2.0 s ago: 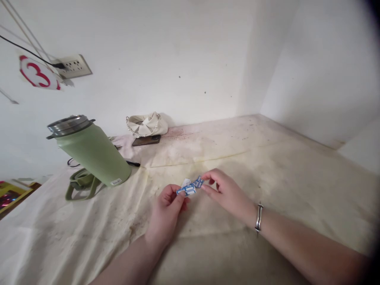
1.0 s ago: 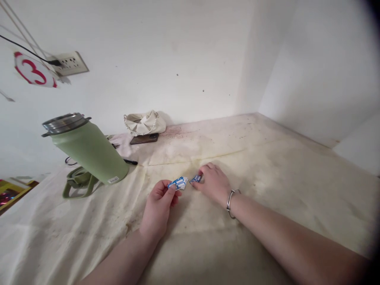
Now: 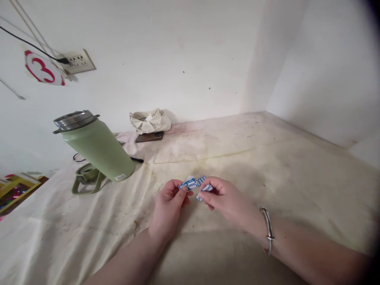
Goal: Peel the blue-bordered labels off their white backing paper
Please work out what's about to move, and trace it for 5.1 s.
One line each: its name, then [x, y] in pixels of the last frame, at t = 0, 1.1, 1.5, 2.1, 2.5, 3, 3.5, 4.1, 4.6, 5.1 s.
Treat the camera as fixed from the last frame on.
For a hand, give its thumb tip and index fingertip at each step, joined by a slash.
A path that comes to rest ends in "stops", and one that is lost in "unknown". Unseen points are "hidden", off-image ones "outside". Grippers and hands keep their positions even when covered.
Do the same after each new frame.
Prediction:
stack of blue-bordered labels: [188, 184] [197, 193] [199, 194] [182, 180] [183, 180] [182, 180] [196, 190] [197, 191] [197, 190] [191, 194]
blue-bordered label piece: [201, 180] [201, 180] [201, 180] [201, 180] [202, 180] [205, 176] [198, 196] hidden hidden hidden
left hand: [188, 186]/[188, 190] [198, 196]/[198, 198] [198, 197]/[198, 199] [181, 182]/[180, 185] [183, 183]/[182, 184] [182, 183]/[181, 185] [194, 192]/[193, 193] [197, 195]/[196, 196] [198, 198]/[197, 199] [188, 198]/[191, 199]
right hand: [200, 193]/[200, 194] [202, 198]/[205, 194] [203, 198]/[202, 198] [209, 179]/[206, 171] [204, 182]/[202, 179] [206, 179]/[205, 185] [194, 203]/[197, 204] [194, 195]/[198, 197] [195, 195]/[198, 197] [209, 177]/[208, 178]

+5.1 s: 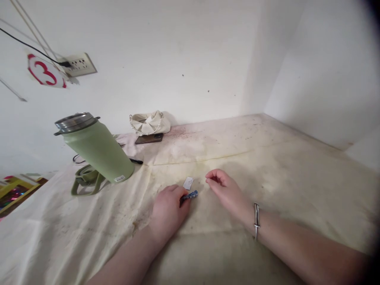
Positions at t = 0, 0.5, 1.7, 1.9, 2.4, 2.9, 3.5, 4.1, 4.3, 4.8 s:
stack of blue-bordered labels: [190, 196] [192, 198] [192, 195] [172, 178] [174, 179] [173, 178] [181, 183] [183, 180] [181, 182] [169, 177]
label piece with white backing: [188, 183] [188, 183] [188, 183] [188, 183] [186, 184] [186, 183] [183, 187] [184, 189] [184, 190] [183, 196]
left hand: [187, 200]/[190, 201] [190, 203]/[195, 200] [188, 198]/[191, 198] [174, 181]/[173, 185] [176, 181]/[175, 186] [175, 181]/[175, 187] [184, 190]/[183, 191] [182, 185]/[183, 190] [183, 184]/[184, 187] [171, 178]/[171, 181]
right hand: [207, 179]/[206, 179] [199, 202]/[191, 190] [197, 198]/[198, 196] [198, 190]/[194, 181] [187, 188]/[188, 185] [191, 182]/[192, 189] [186, 181]/[189, 182] [185, 181]/[186, 181] [184, 183]/[183, 181] [183, 207]/[184, 200]

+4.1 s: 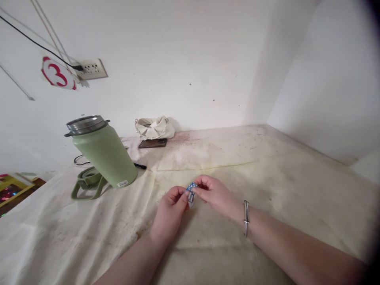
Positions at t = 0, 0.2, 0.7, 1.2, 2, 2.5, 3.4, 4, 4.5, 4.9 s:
stack of blue-bordered labels: [191, 188] [188, 190] [176, 184] [185, 190] [189, 197] [191, 201] [190, 199] [191, 187] [188, 190] [185, 191]
left hand: [190, 193]/[190, 199] [191, 192]/[191, 196] [178, 185]/[177, 188] [189, 191]/[189, 194] [187, 200]/[190, 199] [189, 204]/[192, 200] [185, 203]/[188, 204] [188, 192]/[185, 186] [190, 192]/[190, 193] [183, 193]/[184, 196]
right hand: [192, 189]/[193, 190] [191, 191]/[190, 189] [188, 217]/[189, 210] [193, 194]/[194, 200] [201, 199]/[191, 188] [195, 205]/[191, 199] [197, 201]/[195, 200] [194, 193]/[195, 194] [192, 197]/[189, 196] [195, 185]/[193, 185]

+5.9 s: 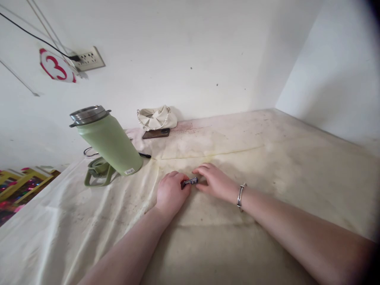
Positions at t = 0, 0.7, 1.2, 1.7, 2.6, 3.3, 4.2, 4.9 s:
stack of blue-bordered labels: [190, 182] [191, 182] [190, 176] [191, 173] [191, 173] [189, 172] stops
left hand: [187, 185]/[189, 183] [189, 185]/[189, 180] [190, 178]/[190, 177] [191, 176]/[191, 176] [190, 176]/[191, 177] [188, 175]/[186, 178] [190, 171]/[191, 180] [186, 170]/[189, 174]
right hand: [198, 185]/[193, 175] [198, 182]/[196, 183] [195, 178]/[197, 181] [194, 179]/[194, 180] [193, 179]/[191, 179] [193, 175]/[194, 179] [190, 181]/[190, 181] [190, 182]/[192, 184]

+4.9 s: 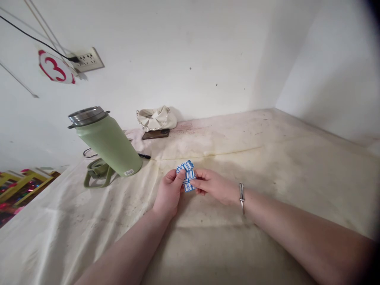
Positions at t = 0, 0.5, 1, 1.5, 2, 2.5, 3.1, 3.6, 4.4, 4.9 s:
stack of blue-bordered labels: [187, 174] [183, 169] [194, 176] [194, 175] [201, 169] [200, 211] stops
left hand: [185, 171]/[188, 175] [177, 167]/[180, 172] [195, 181]/[196, 187] [189, 174]/[189, 187] [179, 170]/[185, 170] [194, 178]/[194, 186] [188, 175]/[195, 179] [180, 170]/[184, 173] [188, 174]/[192, 175] [189, 174]/[192, 176]
right hand: [189, 183]/[192, 185] [195, 168]/[198, 175] [192, 177]/[193, 173] [194, 174]/[198, 176] [203, 170]/[203, 174] [198, 176]/[196, 175] [216, 175]/[209, 176] [209, 184]/[216, 183] [212, 174]/[209, 181] [218, 169]/[226, 175]

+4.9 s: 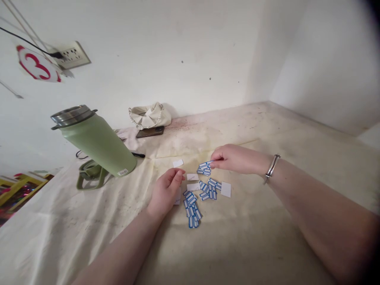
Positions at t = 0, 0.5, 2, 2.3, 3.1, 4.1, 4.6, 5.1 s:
small bunch of blue-bordered labels: [205, 168] [198, 182] [189, 174] [190, 173] [189, 173] [189, 173] [191, 173] [177, 166]
left hand: [182, 172]/[186, 173] [196, 184]/[196, 183] [188, 178]/[188, 178] [189, 178]/[190, 179] [188, 179]/[186, 182] [185, 176]/[184, 179] [185, 176]/[186, 181] [174, 170]/[173, 175]
right hand: [211, 165]/[220, 171] [202, 181]/[204, 182] [193, 177]/[198, 174] [193, 171]/[198, 170] [192, 173]/[195, 174] [191, 171]/[197, 176] [191, 179]/[187, 173] [195, 177]/[194, 175]

